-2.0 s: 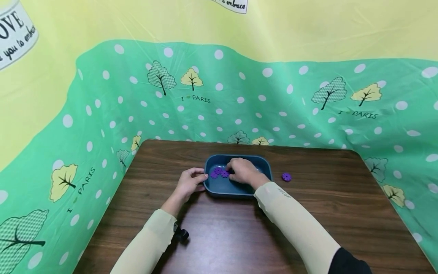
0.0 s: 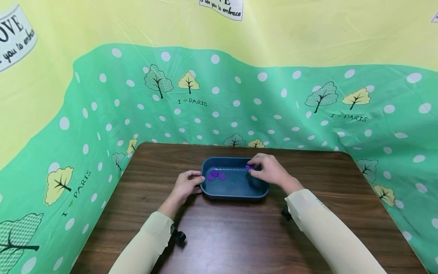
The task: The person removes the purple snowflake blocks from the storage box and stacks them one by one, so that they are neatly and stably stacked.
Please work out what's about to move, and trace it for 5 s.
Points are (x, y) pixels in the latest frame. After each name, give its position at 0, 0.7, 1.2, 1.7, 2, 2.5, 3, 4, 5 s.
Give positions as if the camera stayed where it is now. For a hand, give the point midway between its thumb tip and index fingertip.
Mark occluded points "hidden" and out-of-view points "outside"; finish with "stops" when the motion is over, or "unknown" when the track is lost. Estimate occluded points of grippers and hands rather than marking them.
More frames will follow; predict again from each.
purple snowflake block: (249, 167) (268, 166) (280, 172) (282, 176) stops
right hand: (256, 169) (274, 167) (287, 173) (291, 176) (290, 178) (290, 178) (290, 179) (291, 174) (248, 166)

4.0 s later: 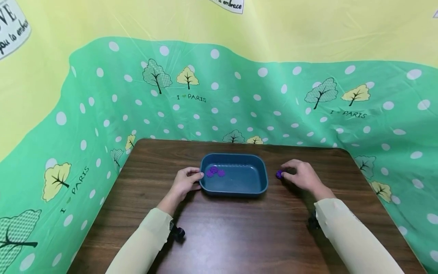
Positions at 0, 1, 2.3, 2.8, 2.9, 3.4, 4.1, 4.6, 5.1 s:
purple snowflake block: (221, 173) (221, 173) (221, 173) (222, 173) (222, 173) (222, 174) (224, 170) (232, 167) (243, 164)
right hand: (290, 170) (247, 162) (226, 174) (226, 175) (226, 176) (226, 175) (228, 173) (237, 169) (248, 165)

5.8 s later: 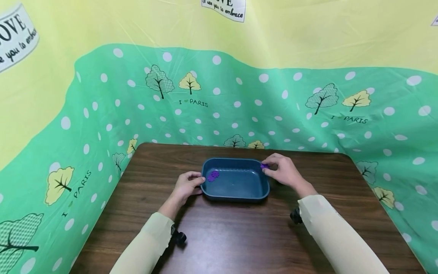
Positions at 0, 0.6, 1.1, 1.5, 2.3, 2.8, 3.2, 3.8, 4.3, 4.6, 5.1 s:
purple snowflake block: (264, 166) (277, 171) (282, 177) stops
right hand: (269, 168) (283, 172) (290, 178) (290, 180) (289, 180) (289, 180) (289, 181) (289, 181) (289, 177) (282, 169) (257, 163)

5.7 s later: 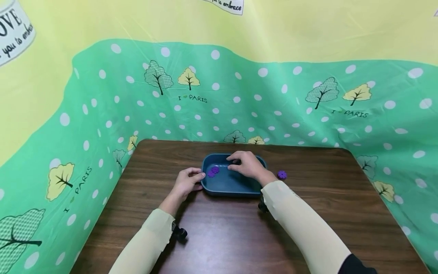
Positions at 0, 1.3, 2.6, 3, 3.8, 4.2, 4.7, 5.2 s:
right hand: (234, 164) (221, 172) stops

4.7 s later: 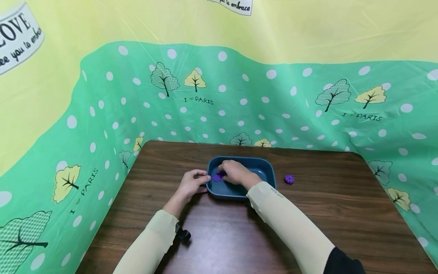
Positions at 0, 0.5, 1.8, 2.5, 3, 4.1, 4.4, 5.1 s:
purple snowflake block: (222, 174) (223, 176) (246, 167) (266, 166) (281, 169) (288, 178) (288, 178) hidden
right hand: (226, 177) (228, 176) (251, 169) (272, 168) (288, 171) (297, 180) (297, 180) (289, 171)

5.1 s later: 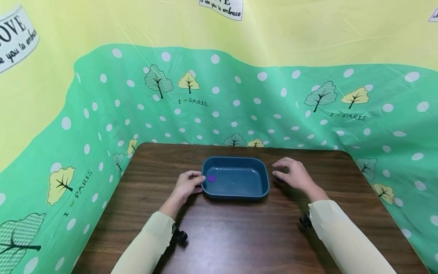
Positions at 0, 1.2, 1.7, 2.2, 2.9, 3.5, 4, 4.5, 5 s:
purple snowflake block: (211, 178) (211, 178) (211, 179) (211, 179) (211, 179) (212, 180) (216, 178) (226, 171) (237, 167)
right hand: (281, 170) (225, 174) (219, 180) (217, 180) (217, 180) (216, 180) (221, 179) (231, 173) (244, 169)

